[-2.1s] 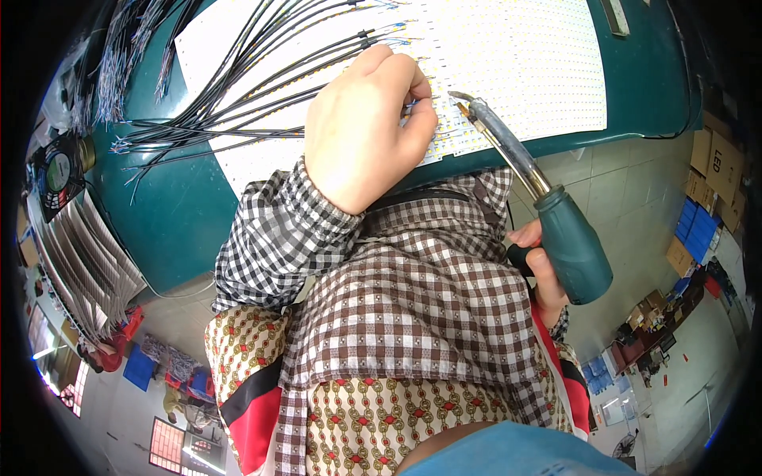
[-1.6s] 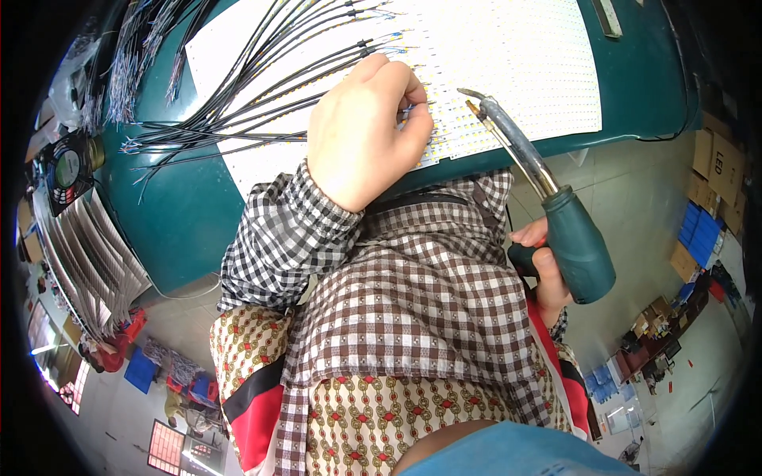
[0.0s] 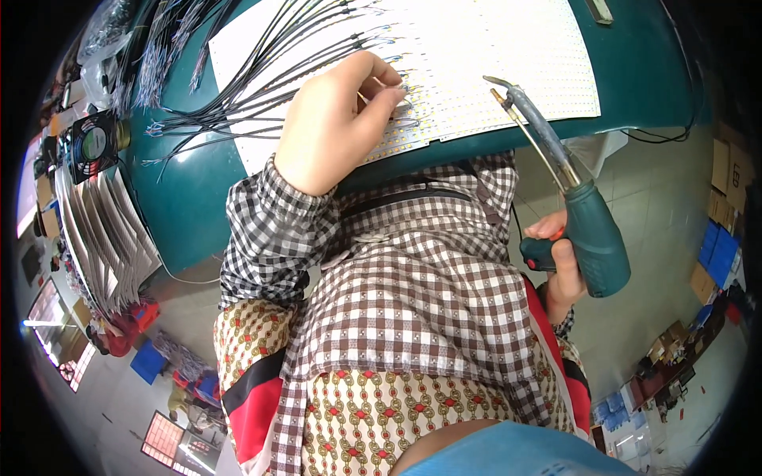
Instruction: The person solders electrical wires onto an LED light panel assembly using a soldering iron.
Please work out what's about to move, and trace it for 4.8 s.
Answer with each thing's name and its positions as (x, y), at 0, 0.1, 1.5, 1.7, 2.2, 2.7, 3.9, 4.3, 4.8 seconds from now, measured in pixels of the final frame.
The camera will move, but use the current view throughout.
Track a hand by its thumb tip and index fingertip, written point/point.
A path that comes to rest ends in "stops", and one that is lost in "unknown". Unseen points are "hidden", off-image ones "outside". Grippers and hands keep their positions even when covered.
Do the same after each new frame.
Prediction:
green-handled soldering gun: (585, 205) (585, 204) (576, 222) (568, 225) (564, 224) (562, 226) (570, 223) (583, 217) (580, 201)
black lead cable: (262, 99) (259, 101) (300, 98) stops
black lead cable: hidden hidden (290, 126) (291, 126) (293, 127) (294, 129) hidden (278, 108) (287, 79)
black lead cable: (295, 134) (295, 134) (295, 134) (295, 134) (295, 134) (295, 134) (295, 134) (295, 134) (271, 114)
left hand: (395, 101)/(387, 93) (398, 104)/(392, 93) (427, 114)/(420, 109) (426, 114)/(421, 110) (430, 117)/(426, 112) (434, 118)/(424, 118) unknown
right hand: (556, 243)/(543, 223) (559, 242)/(545, 223) (533, 264)/(543, 229) (523, 266)/(539, 232) (520, 266)/(540, 221) (516, 267)/(541, 219) (521, 265)/(537, 234) (553, 259)/(540, 234) (553, 243)/(538, 220)

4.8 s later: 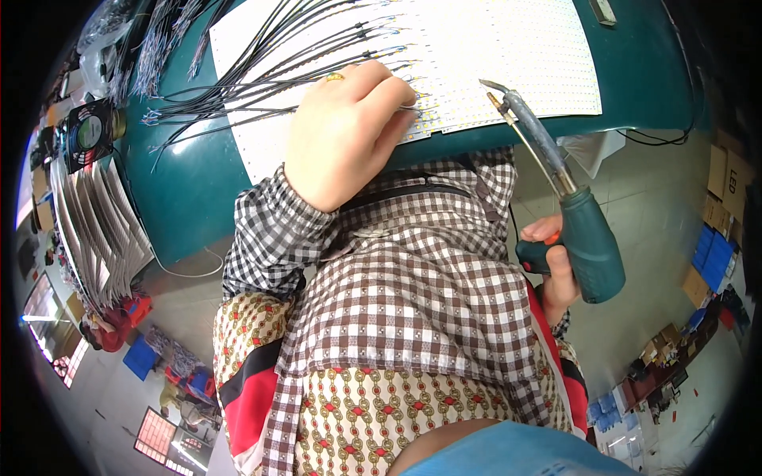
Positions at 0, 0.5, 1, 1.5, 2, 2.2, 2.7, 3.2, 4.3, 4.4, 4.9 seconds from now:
green-handled soldering gun: (580, 209) (583, 217) (578, 213) (565, 222) (561, 223) (561, 223) (559, 225) (558, 225) (554, 221) (555, 222) (560, 224)
black lead cable: (272, 111) (287, 127) (288, 117) (294, 118) (298, 119) stops
left hand: (404, 116)/(403, 105) (424, 127)/(421, 120) (425, 109)/(416, 106) (424, 112)/(419, 107) (428, 113)/(423, 109) stops
right hand: (552, 251)/(538, 227) (554, 259)/(541, 233) (550, 257)/(538, 225) (533, 263)/(533, 227) (516, 265)/(534, 228) stops

